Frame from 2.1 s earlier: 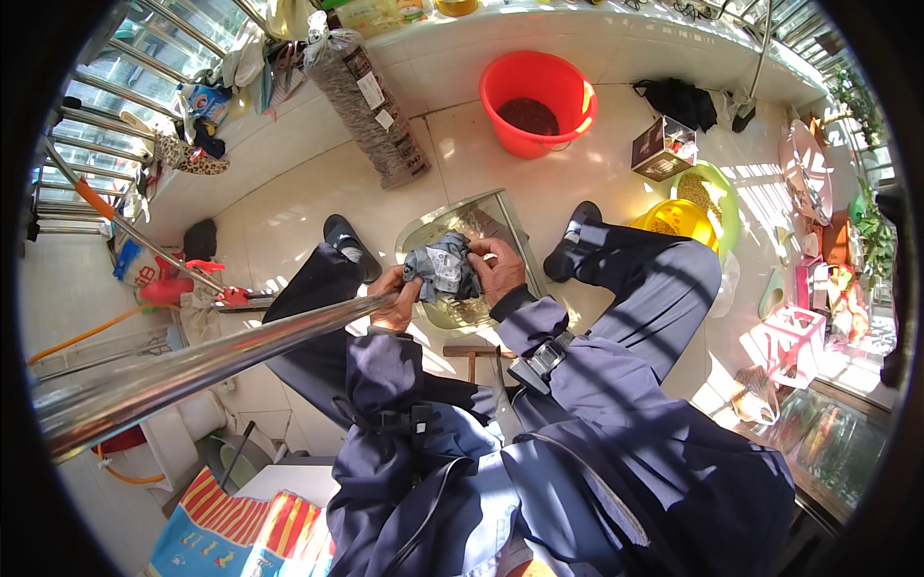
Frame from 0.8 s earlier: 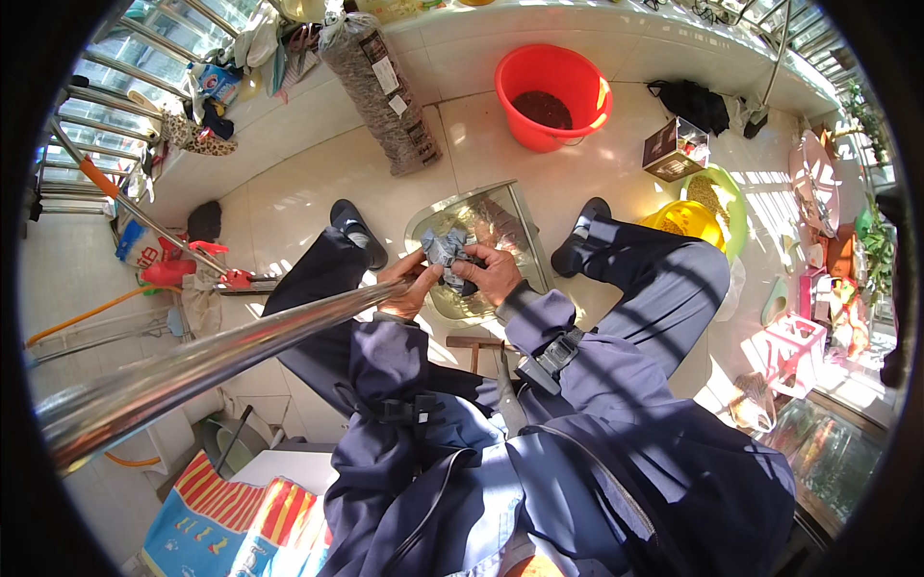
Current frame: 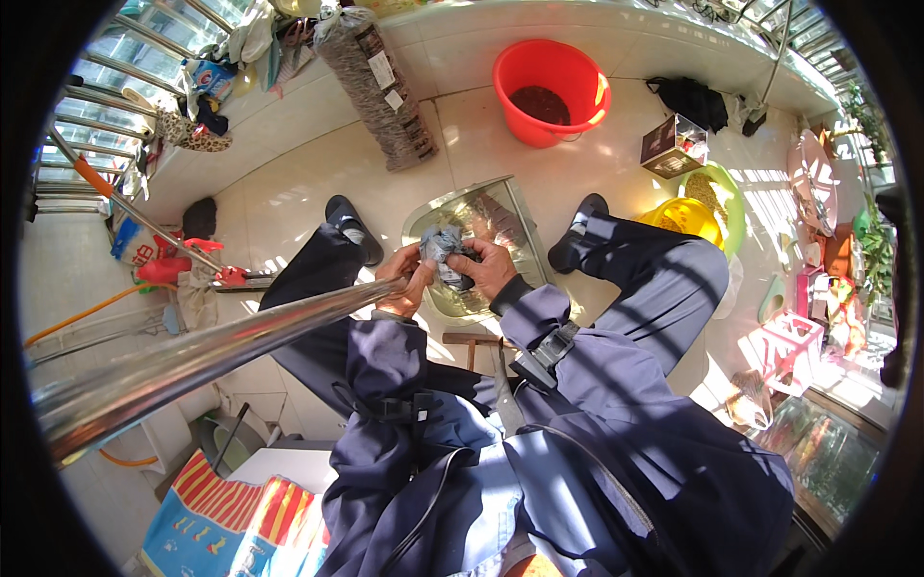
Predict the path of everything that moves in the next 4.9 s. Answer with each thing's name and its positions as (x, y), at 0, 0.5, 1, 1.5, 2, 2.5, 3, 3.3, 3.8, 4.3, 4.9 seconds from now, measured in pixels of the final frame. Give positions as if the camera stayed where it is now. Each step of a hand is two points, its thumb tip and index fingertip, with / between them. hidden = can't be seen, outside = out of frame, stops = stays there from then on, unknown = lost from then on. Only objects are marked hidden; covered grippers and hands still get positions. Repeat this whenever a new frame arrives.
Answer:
gray cloth: (445, 251) (442, 252) (455, 251) (489, 207) (477, 244) (473, 230) (467, 214) (464, 221) (456, 244) (452, 248) (479, 204)
left hand: (430, 260)/(428, 251) (438, 268)/(424, 252) (427, 260)/(426, 263) (423, 262)/(417, 287) (429, 267)/(418, 291) (431, 269)/(418, 294) stops
right hand: (450, 261)/(452, 249) (443, 267)/(449, 257) (458, 265)/(463, 246) (500, 220)/(502, 215) (496, 246)/(490, 242) (482, 245)/(485, 237) (470, 230)/(473, 230) (468, 228)/(473, 228) (474, 237)/(474, 237) (467, 241)/(469, 242) (486, 213)/(489, 214)

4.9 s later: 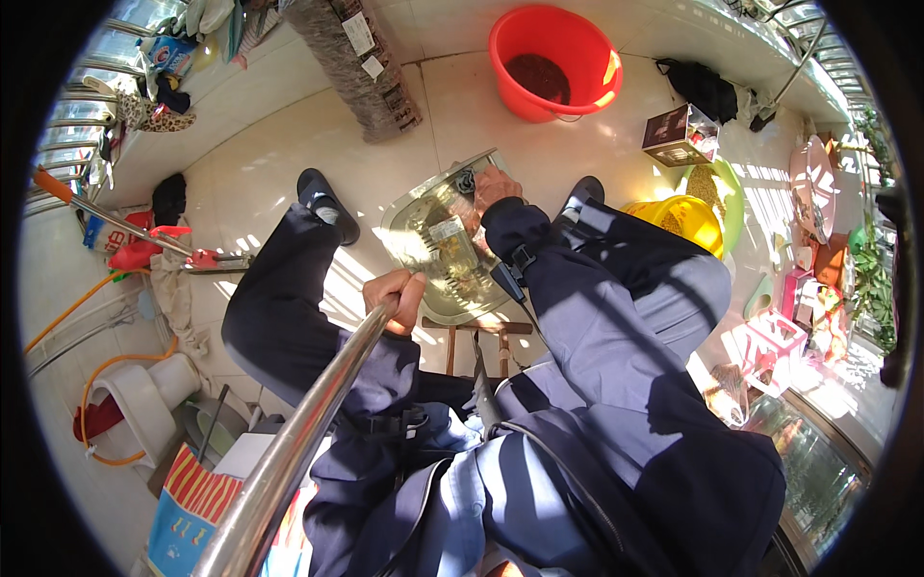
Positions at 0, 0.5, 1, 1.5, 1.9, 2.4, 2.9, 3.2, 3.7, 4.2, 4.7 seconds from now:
gray cloth: (465, 183) (428, 231) (469, 196) (467, 226) (469, 225) (471, 226) (471, 234) (470, 231) (474, 232) (472, 217) (462, 213)
right hand: (472, 194)/(475, 195) (442, 223)/(446, 221) (473, 213)/(480, 209) (479, 233)/(477, 229) (484, 228)/(476, 208) (483, 233)/(478, 211) (484, 236)/(477, 214) (484, 237)/(478, 215) (486, 235)/(481, 214) (478, 228)/(481, 210) (475, 219)/(466, 191)

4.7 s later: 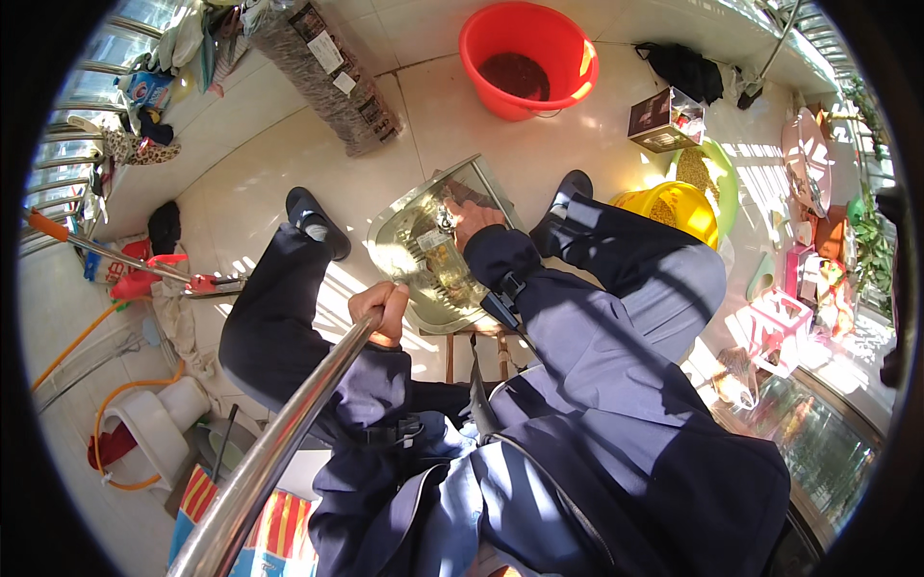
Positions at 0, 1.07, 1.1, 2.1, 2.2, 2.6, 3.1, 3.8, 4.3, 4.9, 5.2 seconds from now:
gray cloth: (448, 219) (442, 222) (442, 223) (448, 215) (452, 223) (451, 232) (451, 232) (452, 227) (476, 188) (466, 177) (446, 236)
right hand: (461, 225)/(450, 197) (461, 234)/(445, 202) (461, 231)/(445, 198) (466, 226)/(454, 194) (467, 228)/(456, 200) (470, 234)/(456, 206) (467, 233)/(455, 205) (458, 234)/(457, 216) (480, 202)/(486, 187) (470, 197)/(469, 192) (465, 241)/(463, 235)

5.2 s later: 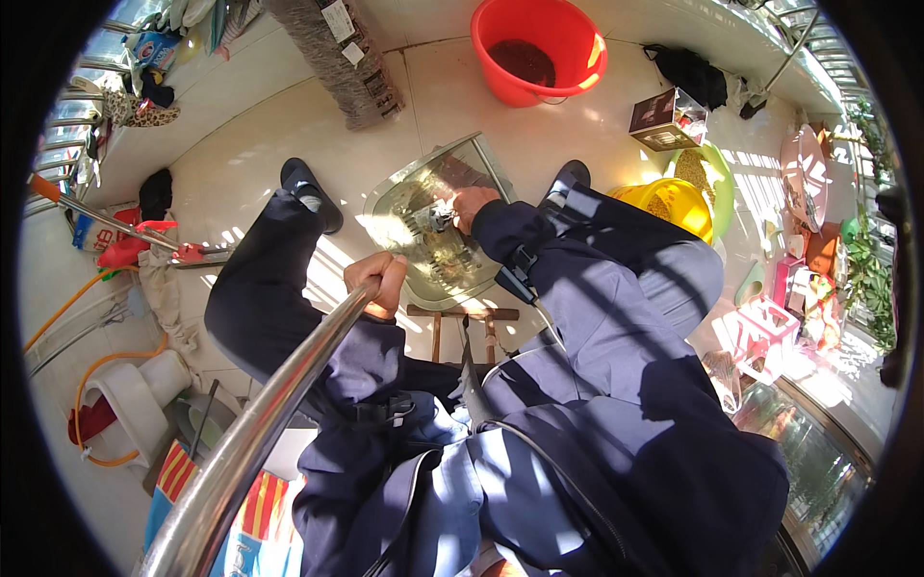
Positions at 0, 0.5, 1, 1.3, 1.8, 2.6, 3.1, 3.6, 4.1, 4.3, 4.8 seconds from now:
gray cloth: (442, 215) (445, 244) (462, 262) (463, 262) (476, 258) (434, 272) (432, 272) (439, 276) (429, 245) (457, 269) (465, 252)
right hand: (460, 221)/(459, 215) (469, 246)/(463, 243) (483, 259)/(482, 253) (484, 258)/(481, 251) (485, 246)/(483, 245) (441, 267)/(438, 260) (441, 272)/(438, 266) (454, 274)/(451, 268) (441, 252)/(444, 250) (471, 259)/(471, 258) (476, 242)/(474, 239)

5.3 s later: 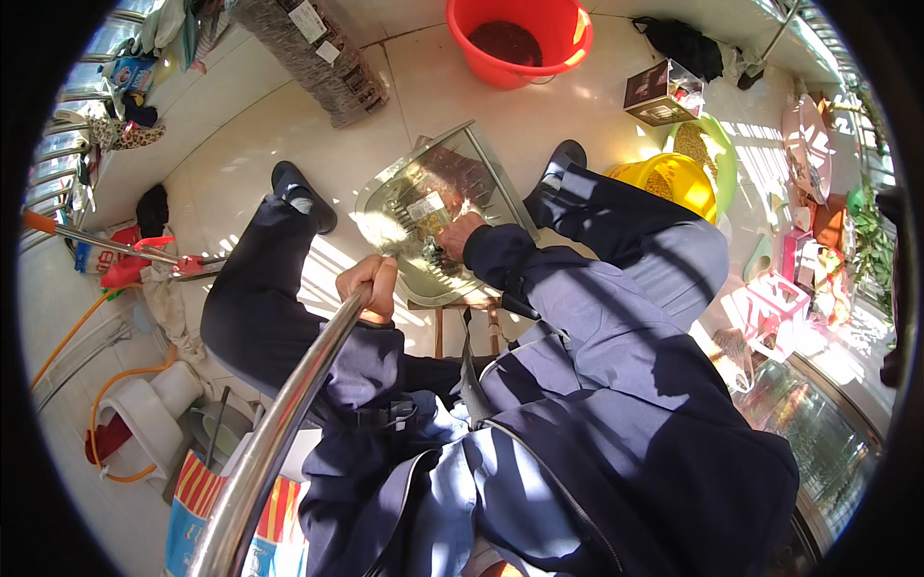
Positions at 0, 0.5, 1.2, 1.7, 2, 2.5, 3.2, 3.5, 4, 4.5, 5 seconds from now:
gray cloth: (436, 252) (443, 191) (650, 93) (644, 99) (607, 106) (506, 150) hidden hidden hidden (667, 200) (667, 137)
long-handled metal dustpan: (435, 213) (441, 214) (453, 206) (449, 206) (444, 209) (359, 225) (327, 211) (352, 211) (472, 239) (552, 232) (578, 189)
small open cardboard box: (663, 92) (663, 92) (670, 91) (662, 94) (623, 101) (520, 120) (514, 114) stops
left hand: (389, 259)/(379, 283) (386, 257)/(379, 280) (378, 268)/(379, 282) (380, 271)/(376, 289) (379, 261)/(377, 281) (249, 308)/(263, 337) (201, 360)/(225, 383) (218, 344)/(242, 371) (294, 297)/(312, 324) (386, 217)/(384, 260) (398, 169)/(400, 219)
right hand: (451, 245)/(452, 242) (447, 205)/(453, 189) (639, 97)/(657, 102) (642, 109)/(653, 106) (605, 116)/(621, 115) (511, 156)/(519, 154) (432, 159)/(434, 152) (456, 193)/(459, 184) (560, 198)/(562, 192) (653, 190)/(651, 183) (663, 125)/(651, 132)

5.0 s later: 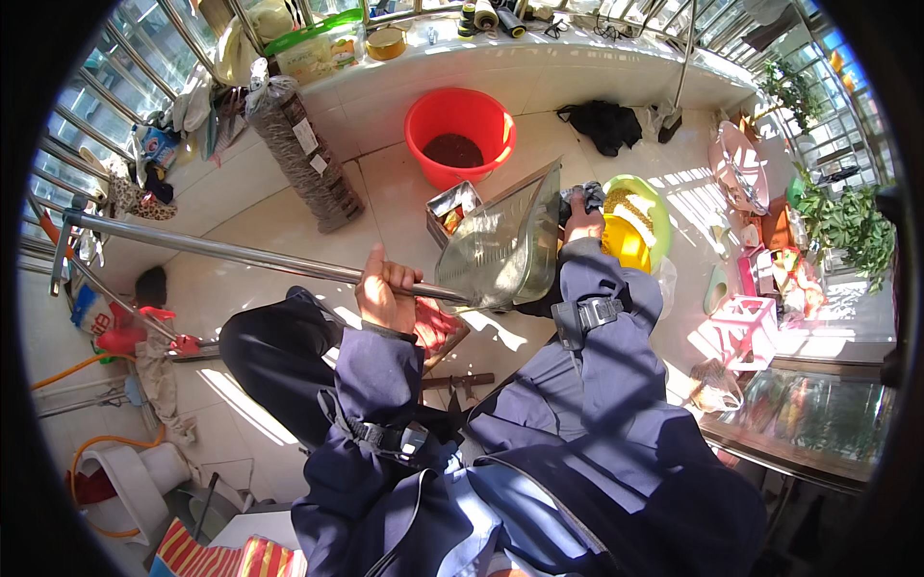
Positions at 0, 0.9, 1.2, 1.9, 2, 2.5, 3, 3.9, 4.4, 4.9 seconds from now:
gray cloth: (582, 199) (561, 216) (546, 244) (541, 246) (540, 245) (529, 236) (524, 227) (509, 229) (498, 238) (487, 227)
long-handled metal dustpan: (505, 245) (478, 208) (448, 201) (412, 199) (413, 200) (410, 200) (406, 199) (414, 210) (396, 215) (390, 232)
left hand: (376, 245)/(379, 282) (323, 238)/(349, 260) (295, 245)/(327, 258) (270, 249)/(305, 255) (271, 250)/(305, 255) (269, 253)/(304, 259) (263, 257)/(297, 263) (263, 257)/(298, 269) (244, 271)/(278, 281) (270, 289)/(297, 281)
right hand: (575, 189)/(571, 200) (564, 207)/(558, 207) (546, 237)/(541, 242) (538, 242)/(534, 246) (536, 241)/(532, 247) (521, 232)/(514, 235) (520, 223)/(510, 225) (511, 222)/(501, 227) (499, 230)/(489, 237) (486, 221)/(476, 223)

